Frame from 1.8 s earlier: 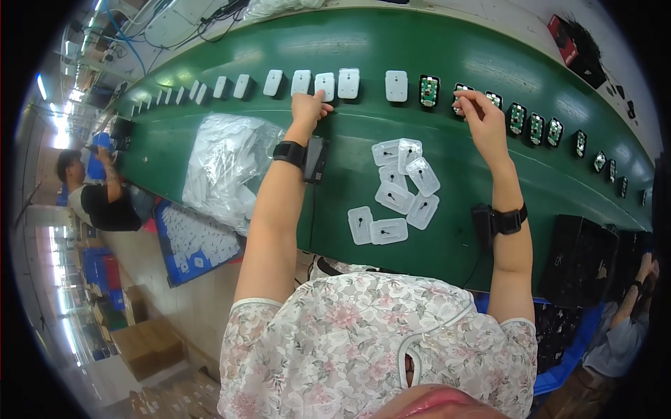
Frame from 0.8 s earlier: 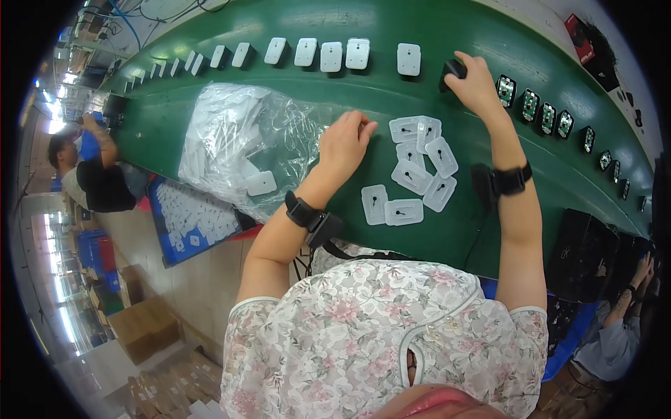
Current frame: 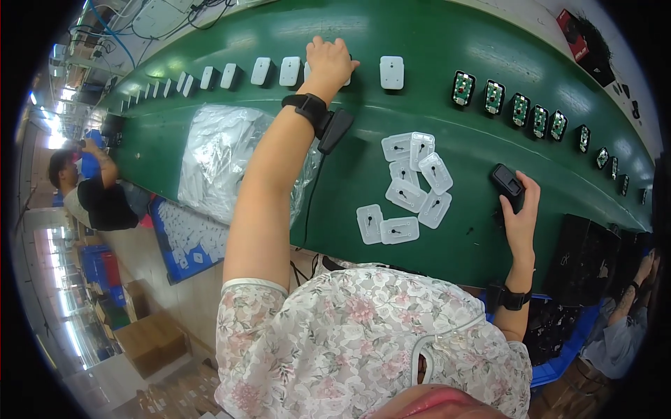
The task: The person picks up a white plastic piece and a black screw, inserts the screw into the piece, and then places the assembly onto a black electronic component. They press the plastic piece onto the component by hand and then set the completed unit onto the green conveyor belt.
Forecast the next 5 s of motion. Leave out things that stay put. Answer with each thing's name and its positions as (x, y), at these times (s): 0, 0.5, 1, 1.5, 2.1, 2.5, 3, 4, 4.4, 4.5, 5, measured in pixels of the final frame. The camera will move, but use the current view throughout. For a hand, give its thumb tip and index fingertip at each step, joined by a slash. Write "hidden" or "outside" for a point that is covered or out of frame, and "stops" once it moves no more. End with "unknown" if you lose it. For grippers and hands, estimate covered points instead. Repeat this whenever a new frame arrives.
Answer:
black housing with white cover: (344, 72) (349, 60) (433, 155) (428, 164) (409, 169) (404, 171) (395, 178) (368, 178) (321, 99) (322, 83) (318, 65)
left hand: (357, 62)/(334, 50) (353, 58)/(339, 35) (421, 173)/(444, 120) (411, 164)/(413, 144) (395, 174)/(396, 143) (395, 182)/(393, 142) (394, 182)/(390, 147) (382, 177)/(380, 144) (317, 99)/(323, 99) (315, 80)/(326, 84) (312, 65)/(316, 74)
right hand: (508, 197)/(519, 174) (484, 154)/(490, 126) (413, 145)/(409, 129) (440, 160)/(436, 138) (416, 177)/(418, 144) (416, 181)/(417, 150) (410, 179)/(408, 152) (400, 166)/(391, 143) (417, 144)/(413, 115) (426, 145)/(416, 123) (542, 164)/(529, 154)

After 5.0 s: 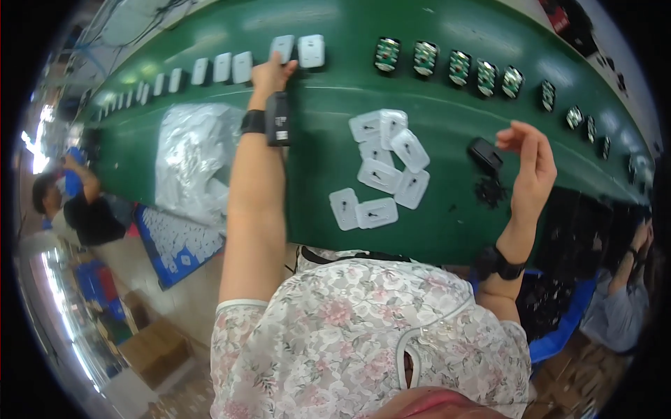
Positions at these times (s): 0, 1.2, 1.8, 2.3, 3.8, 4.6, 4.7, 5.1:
black housing with white cover: (281, 49) (263, 55) stops
black housing with circuit board: (485, 155) (463, 114) (451, 110) (353, 106) (361, 117) (342, 71) (340, 67) (345, 49)
white plastic cover with screw: (366, 126) (370, 124) (327, 131) (326, 124) hidden (337, 69) (336, 64) (343, 47)
black housing with circuit board: (387, 54) (387, 54) (387, 54) (387, 54) (387, 54) (387, 54) (365, 53) (381, 30)
left hand: (276, 50)/(281, 58) (370, 136)/(367, 117) (320, 140)/(350, 122) (330, 125)/(330, 97) (342, 132)/(345, 103) (338, 77)/(336, 73) (337, 70)/(336, 70) (344, 48)/(343, 55)
right hand: (528, 134)/(512, 123) (465, 126)/(475, 102) (451, 121)/(459, 96) (368, 114)/(360, 87) (365, 118)/(355, 97) (356, 40)/(368, 28) (361, 39)/(379, 28) (380, 29)/(390, 9)

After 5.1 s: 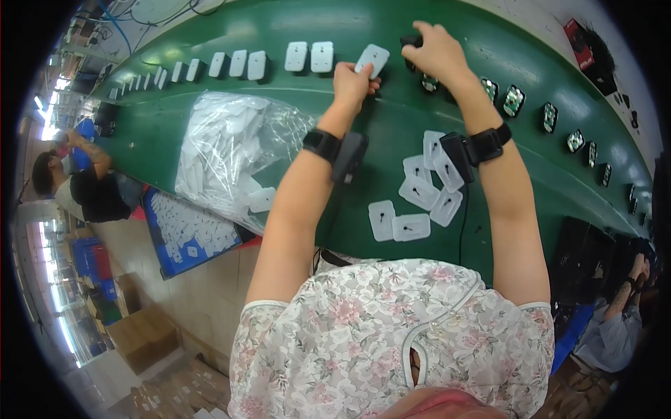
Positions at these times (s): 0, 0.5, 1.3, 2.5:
black housing with circuit board: (372, 64) (344, 64) stops
white plastic cover with screw: (371, 62) (343, 62) stops
black housing with circuit board: (412, 51) (465, 96) (465, 125) (378, 121)
white plastic cover with screw: (433, 148) (433, 148) (468, 145) hidden
left hand: (372, 63)/(370, 69) (357, 65)/(337, 67) (385, 123)/(373, 107) (354, 139)/(373, 116)
right hand: (408, 49)/(418, 30) (473, 105)/(479, 82) (435, 115)/(444, 107) (398, 130)/(388, 108)

